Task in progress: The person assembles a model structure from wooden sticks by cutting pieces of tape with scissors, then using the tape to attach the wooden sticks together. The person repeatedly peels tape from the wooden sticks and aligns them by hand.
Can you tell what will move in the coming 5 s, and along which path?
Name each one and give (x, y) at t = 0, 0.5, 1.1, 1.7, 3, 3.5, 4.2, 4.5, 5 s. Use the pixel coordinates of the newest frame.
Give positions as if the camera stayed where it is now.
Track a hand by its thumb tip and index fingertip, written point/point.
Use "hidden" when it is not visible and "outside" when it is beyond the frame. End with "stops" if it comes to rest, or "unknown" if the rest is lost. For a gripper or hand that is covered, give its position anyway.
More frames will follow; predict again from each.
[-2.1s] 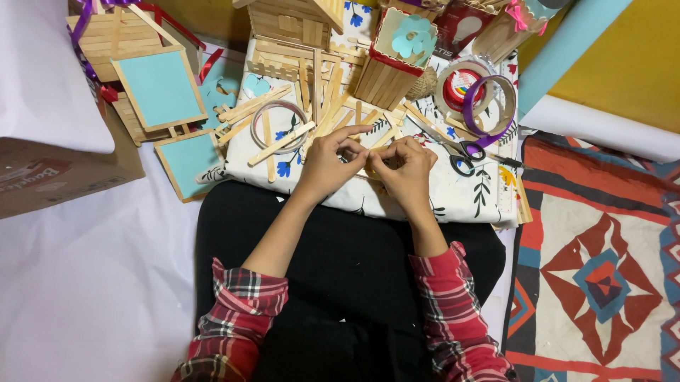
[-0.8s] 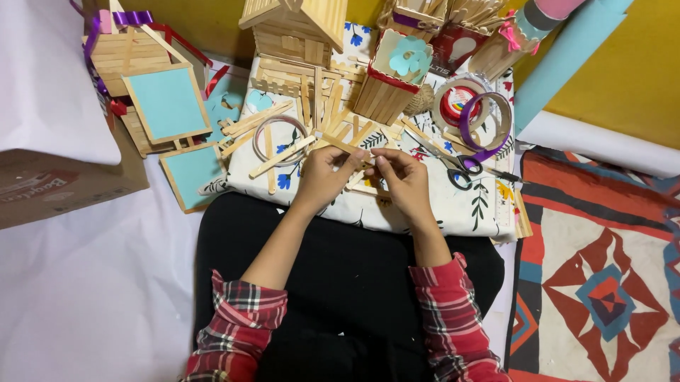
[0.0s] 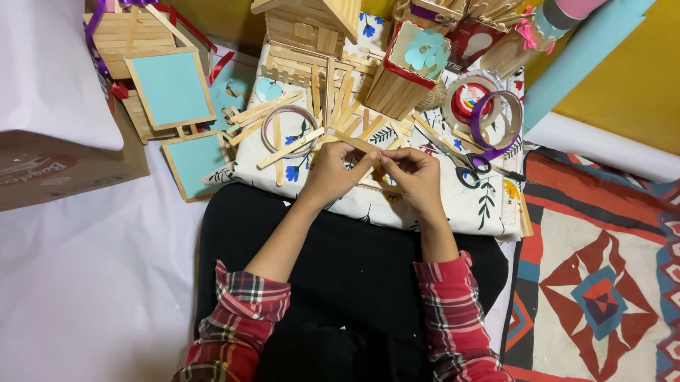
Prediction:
wooden craft stick: (356, 143) (356, 141) (358, 141) (357, 139) (370, 177) (375, 163) (381, 155) stops
left hand: (373, 156)/(374, 160) (375, 152)/(375, 156) (377, 154)/(375, 161) (376, 152)/(372, 162) (376, 177)/(371, 194) (374, 167)/(372, 167) stops
right hand: (378, 159)/(380, 150) (378, 158)/(378, 149) (380, 161)/(379, 151) (387, 160)/(382, 151) (391, 147)/(388, 133) (391, 152)/(391, 139) (386, 157)/(392, 147) (385, 158)/(387, 146) (386, 156)/(393, 138)

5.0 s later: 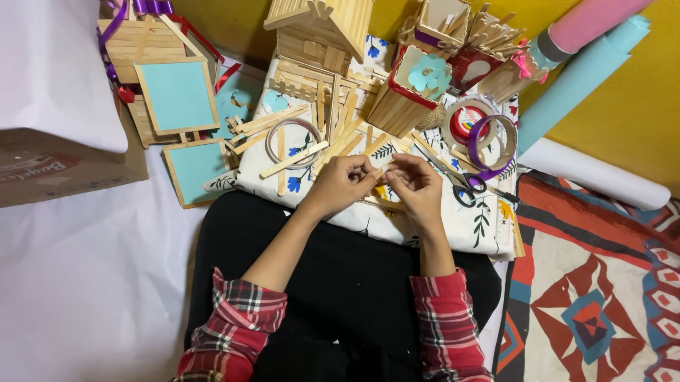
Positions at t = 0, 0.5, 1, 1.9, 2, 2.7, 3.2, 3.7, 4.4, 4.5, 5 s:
wooden craft stick: (380, 173) (360, 197) (368, 186) (387, 172) (388, 173) (386, 173) (386, 174) (387, 174) (392, 171) (393, 171) hidden
left hand: (373, 180)/(373, 186) (374, 180)/(376, 177) (374, 169)/(375, 142) (394, 195)/(384, 159) (399, 206)/(395, 169) (398, 210)/(395, 171) (398, 210)/(395, 172) (399, 212)/(396, 174) (399, 208)/(394, 183) (396, 209)/(388, 199) (404, 174)/(415, 158)
right hand: (386, 174)/(394, 157) (384, 168)/(384, 173) (447, 159)/(451, 160) (433, 188)/(431, 183) (430, 194)/(427, 191) (418, 198)/(419, 196) (417, 200)/(418, 197) (422, 176)/(417, 162) (417, 209)/(423, 192) (415, 214)/(421, 201) (415, 218)/(425, 206)

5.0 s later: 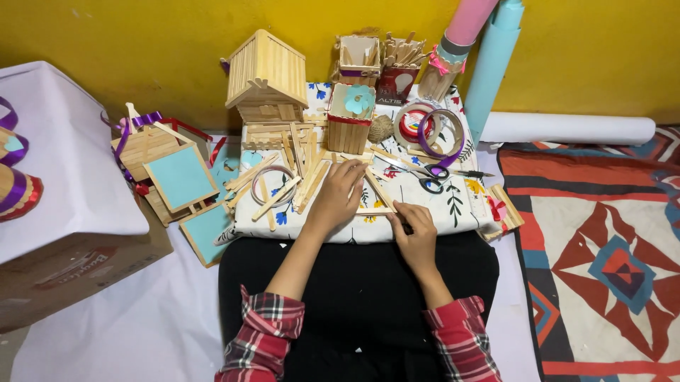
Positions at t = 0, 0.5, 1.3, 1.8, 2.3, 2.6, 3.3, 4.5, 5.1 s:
wooden craft stick: (276, 197) (276, 197) (276, 197) (276, 197) (276, 197) (276, 197) (330, 197) (332, 198) (329, 194)
left hand: (361, 181)/(368, 167) (361, 178)/(367, 165) (335, 182)/(344, 175) (338, 213)/(332, 211) (337, 216)/(332, 215) (328, 217)/(319, 207) (337, 204)/(335, 195) (320, 184)/(327, 191) (308, 182)/(315, 190)
right hand: (388, 215)/(393, 203) (389, 213)/(392, 204) (375, 211)/(385, 210) (379, 208)/(386, 207) (380, 210)/(385, 208) (383, 211)/(390, 205) (342, 188)/(344, 177) (344, 205)/(348, 210) (425, 177)/(432, 176)

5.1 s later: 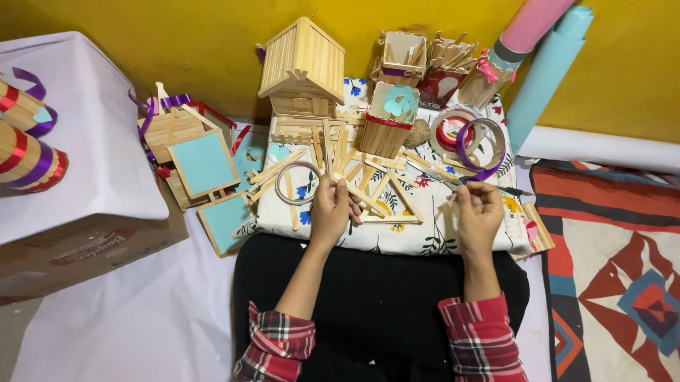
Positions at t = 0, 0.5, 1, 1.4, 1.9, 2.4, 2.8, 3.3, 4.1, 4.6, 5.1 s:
wooden craft stick: (359, 194) (359, 191) (358, 193) (359, 194) (368, 187) (371, 186) (368, 191) (374, 189) (413, 183) (419, 183) (419, 183)
thin white tape roll: (297, 183) (297, 183) (297, 183) (297, 183) (297, 183) (297, 183) (297, 183) (297, 183) (298, 179) (330, 189) (358, 192)
left hand: (341, 180)/(346, 188) (341, 178)/(344, 185) (341, 177)/(347, 182) (344, 177)/(349, 180) (350, 169)/(357, 172) (350, 170)/(360, 180) (341, 173)/(353, 184) (349, 170)/(363, 186) (333, 196)/(331, 184) (344, 202)/(338, 200) (355, 212)/(349, 190)
right hand: (463, 187)/(471, 186) (456, 190)/(460, 176) (457, 187)/(455, 182) (444, 191)/(452, 190) (460, 189)/(456, 182) (388, 199)/(387, 195) (423, 180)/(425, 177) (391, 200)/(398, 188) (436, 188)/(436, 186) (376, 200)/(374, 191) (359, 200)/(357, 197)

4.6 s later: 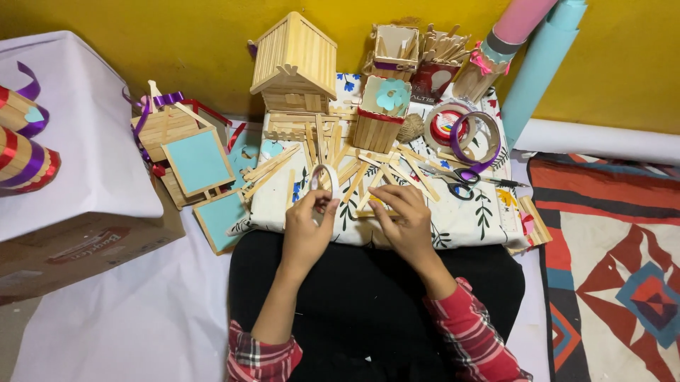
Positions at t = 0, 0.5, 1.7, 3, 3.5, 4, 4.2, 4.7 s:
thin white tape roll: (324, 189) (353, 191) (342, 194) (346, 195) (334, 178) (313, 180) stops
black-handled scissors: (450, 178) (450, 178) (465, 179) (411, 200) (460, 179) (449, 184) (459, 190) (459, 190)
small piece of white tape: hidden hidden hidden hidden (346, 188) (364, 186) (364, 186) (364, 178)
left hand: (338, 202)/(333, 199) (350, 211)/(344, 189) (353, 205)/(354, 188) (356, 203)/(357, 186) (342, 194)/(350, 180) (363, 189)/(367, 184) (364, 190)/(367, 185) (361, 191)/(363, 177)
right hand: (370, 200)/(368, 190) (353, 199)/(351, 196) (461, 199)/(469, 182) (432, 213)/(432, 201) (476, 192)/(484, 184) (443, 187)/(445, 169) (396, 180)/(395, 174) (400, 182)/(402, 181)

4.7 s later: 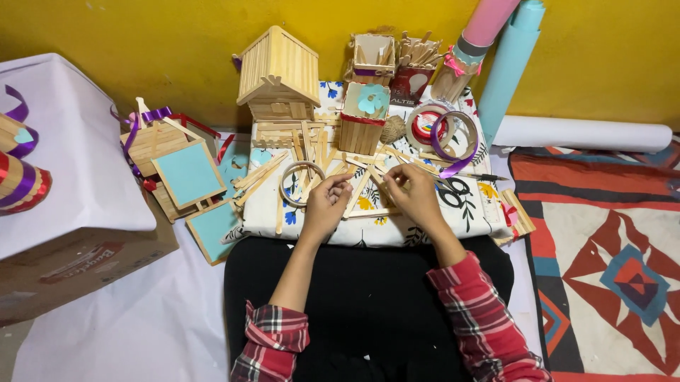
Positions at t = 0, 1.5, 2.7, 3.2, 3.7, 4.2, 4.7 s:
thin white tape roll: (303, 184) (303, 184) (303, 184) (303, 184) (303, 184) (336, 155) (339, 166)
small piece of white tape: (352, 178) (365, 192) (355, 193) (367, 194) (346, 200) hidden hidden
left hand: (350, 191)/(351, 177) (354, 196)/(355, 191) (351, 194)/(354, 192) (355, 194)/(353, 194) (344, 199)/(338, 218) (341, 188)/(329, 182) (341, 180)/(343, 188)
right hand: (386, 180)/(388, 179) (376, 191)/(377, 190) (358, 193)/(368, 199) (379, 194)/(380, 192) (353, 181)/(342, 181) (353, 170)/(350, 166) (349, 166)/(343, 162)

